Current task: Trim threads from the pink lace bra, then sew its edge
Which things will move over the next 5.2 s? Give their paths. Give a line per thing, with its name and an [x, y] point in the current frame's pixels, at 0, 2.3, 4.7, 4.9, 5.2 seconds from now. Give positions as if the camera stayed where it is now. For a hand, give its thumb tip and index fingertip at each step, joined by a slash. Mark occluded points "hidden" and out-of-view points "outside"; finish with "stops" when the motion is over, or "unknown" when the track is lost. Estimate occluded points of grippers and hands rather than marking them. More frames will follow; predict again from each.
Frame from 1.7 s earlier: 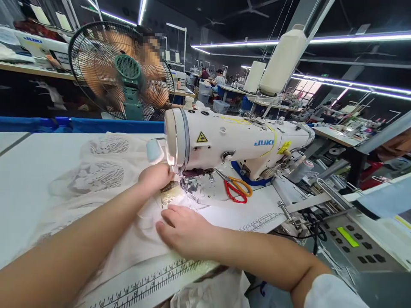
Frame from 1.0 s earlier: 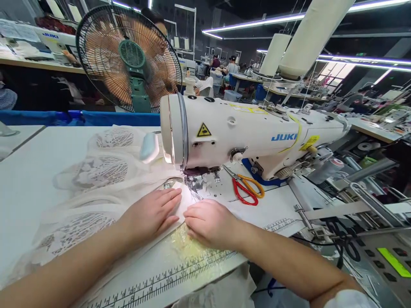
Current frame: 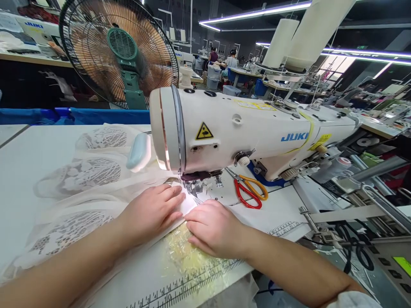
pale pink lace bra: [74, 229] [91, 174] stops
pale pink lace bra: hidden outside [89, 244] [108, 242] [74, 243]
right hand: [188, 238]/[192, 233] outside [167, 238]/[160, 229] [163, 237]/[155, 226] [178, 245]/[173, 239]

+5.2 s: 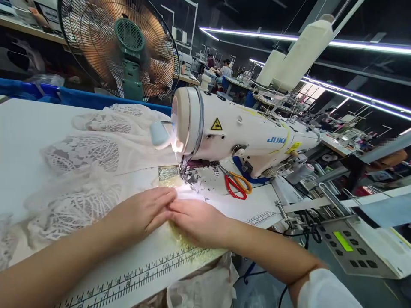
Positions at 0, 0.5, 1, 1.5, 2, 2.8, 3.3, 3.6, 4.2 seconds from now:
pale pink lace bra: [80, 212] [77, 212] [77, 210] [77, 209] [77, 206] [93, 197] [98, 192] [94, 190] [89, 185]
left hand: [171, 211]/[176, 195] [181, 203]/[176, 187] [181, 199]/[177, 187] [183, 196]/[177, 191] [180, 191]/[177, 186] [176, 203]/[179, 196] [178, 207]/[179, 198] [174, 199]/[178, 193] [170, 196]/[176, 192]
right hand: [176, 223]/[170, 219] [188, 241]/[184, 230] [185, 238]/[182, 227] [182, 236]/[180, 225] [179, 231]/[179, 222] [189, 224]/[187, 228] stops

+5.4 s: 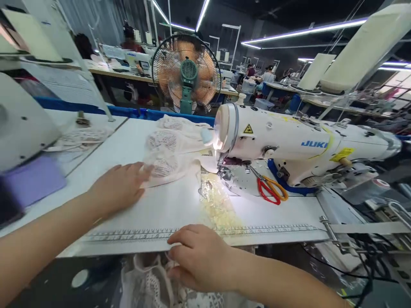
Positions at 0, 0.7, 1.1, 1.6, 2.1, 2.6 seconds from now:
pale pink lace bra: [164, 167] [163, 140] stops
pale pink lace bra: [161, 282] [202, 276] [223, 267] [182, 223] [158, 183] [151, 180]
right hand: [164, 276]/[172, 260] outside outside/[235, 279] [208, 211]/[219, 203] [213, 186]/[211, 188] [208, 191]/[209, 189]

